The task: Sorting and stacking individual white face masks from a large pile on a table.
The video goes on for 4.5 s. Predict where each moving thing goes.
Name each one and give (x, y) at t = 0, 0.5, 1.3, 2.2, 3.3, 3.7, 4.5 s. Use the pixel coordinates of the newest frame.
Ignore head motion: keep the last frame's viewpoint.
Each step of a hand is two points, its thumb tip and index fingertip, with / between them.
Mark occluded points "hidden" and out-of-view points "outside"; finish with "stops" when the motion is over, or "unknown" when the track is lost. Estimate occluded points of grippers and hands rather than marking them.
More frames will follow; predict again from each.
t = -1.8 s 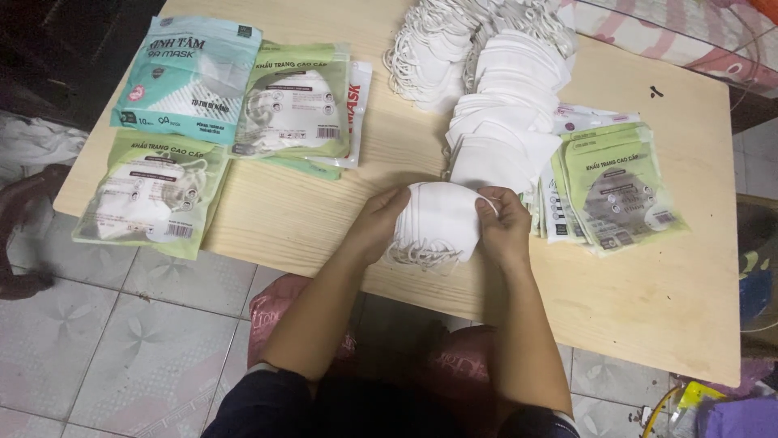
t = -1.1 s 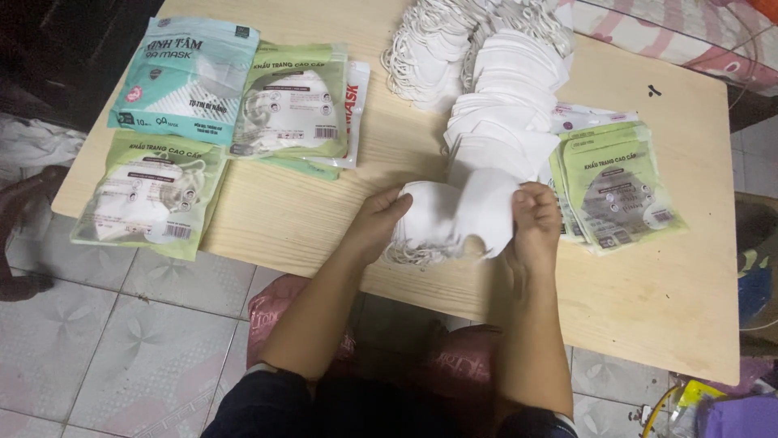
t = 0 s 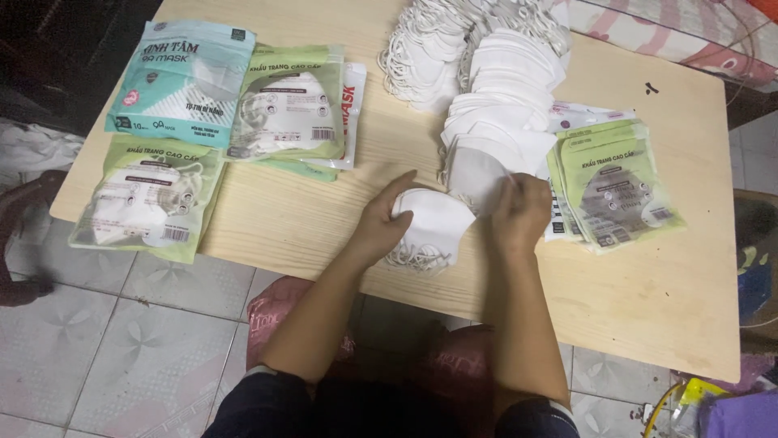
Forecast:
stack of white face masks: (429, 227) (430, 229) (429, 231) (395, 186) (410, 195) (427, 227) (428, 230)
white face mask: (478, 180) (451, 220) hidden hidden hidden hidden hidden
white face mask: hidden hidden (489, 166) (471, 182) hidden hidden hidden
white face mask: hidden hidden hidden hidden (488, 193) (436, 223) hidden
left hand: (407, 212)/(413, 173) (415, 186)/(426, 199) (411, 204)/(418, 202) (361, 176)/(369, 167) (394, 184)/(403, 176) (400, 194)/(420, 191) (405, 195)/(422, 197)
right hand: (509, 177)/(512, 177) (481, 205)/(484, 203) (464, 192)/(470, 188) (481, 193)/(501, 167) (503, 201)/(523, 185) (452, 219)/(462, 197) (459, 211)/(465, 201)

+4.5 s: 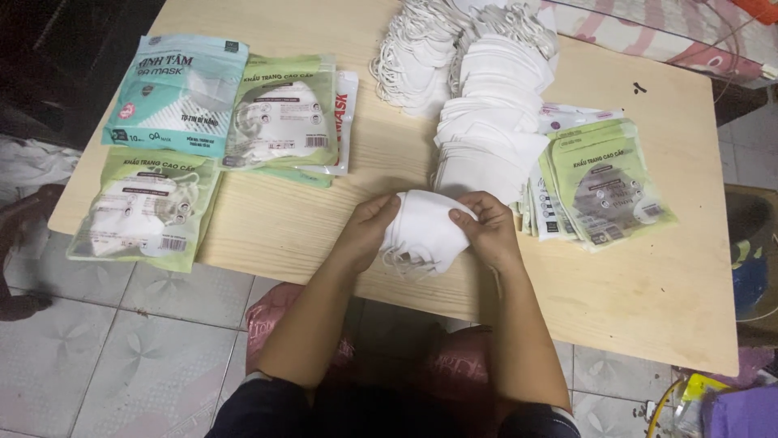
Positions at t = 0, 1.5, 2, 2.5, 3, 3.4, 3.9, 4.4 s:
white face mask: hidden (478, 177) (470, 183) (481, 188) (425, 221) hidden hidden hidden
white face mask: hidden hidden hidden hidden (472, 176) (472, 176) (477, 187) (429, 223)
right hand: (452, 211)/(457, 202) (443, 213)/(448, 207) (481, 199)/(504, 170) (518, 189)/(520, 190) (445, 210)/(450, 206) (475, 191)/(489, 176) (514, 187)/(518, 188) (453, 209)/(458, 208)

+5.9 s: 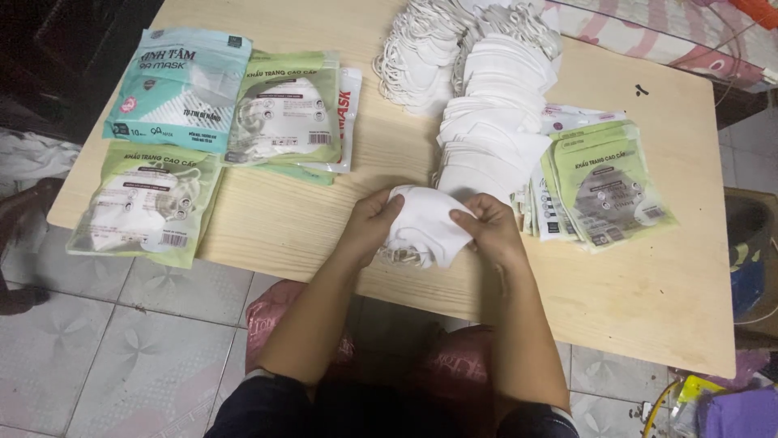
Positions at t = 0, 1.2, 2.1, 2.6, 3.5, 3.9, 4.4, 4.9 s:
white face mask: (479, 174) (493, 192) (432, 224) hidden hidden hidden hidden hidden
white face mask: hidden hidden (475, 178) (484, 181) (434, 220) hidden hidden hidden
white face mask: hidden hidden hidden hidden (475, 175) (476, 180) (500, 176) (438, 215)
right hand: (453, 213)/(461, 212) (504, 190)/(512, 191) (483, 197)/(516, 165) (518, 189)/(524, 188) (481, 192)/(486, 189) (494, 198)/(521, 173) (537, 189)/(546, 188) (471, 208)/(475, 205)

